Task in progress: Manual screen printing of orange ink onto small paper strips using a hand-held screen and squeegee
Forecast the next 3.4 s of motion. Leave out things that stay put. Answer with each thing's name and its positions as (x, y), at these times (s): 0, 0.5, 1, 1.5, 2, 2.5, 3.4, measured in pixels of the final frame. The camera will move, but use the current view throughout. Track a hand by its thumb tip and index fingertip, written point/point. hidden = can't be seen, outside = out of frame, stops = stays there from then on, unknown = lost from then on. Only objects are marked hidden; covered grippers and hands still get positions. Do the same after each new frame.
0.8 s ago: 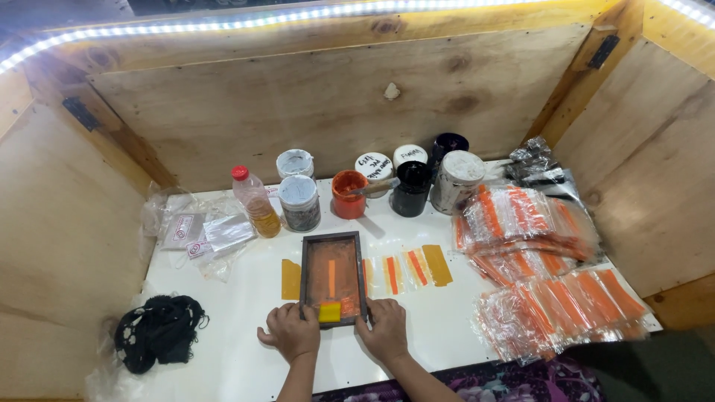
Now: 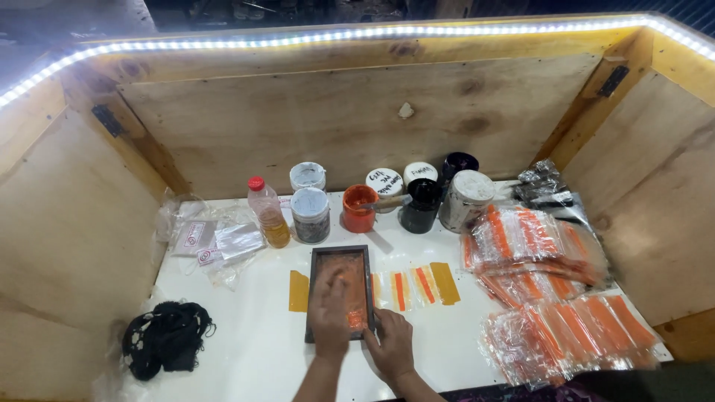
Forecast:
yellow squeegee: (335, 324) (335, 324) (335, 324) (335, 324) (335, 324) (332, 324) (338, 269)
right hand: (366, 329)/(372, 312) (366, 328)/(372, 311) (370, 329)/(375, 310) (360, 323)/(362, 308) (361, 315)/(361, 316) (330, 337)/(335, 327) (339, 269)/(337, 265)

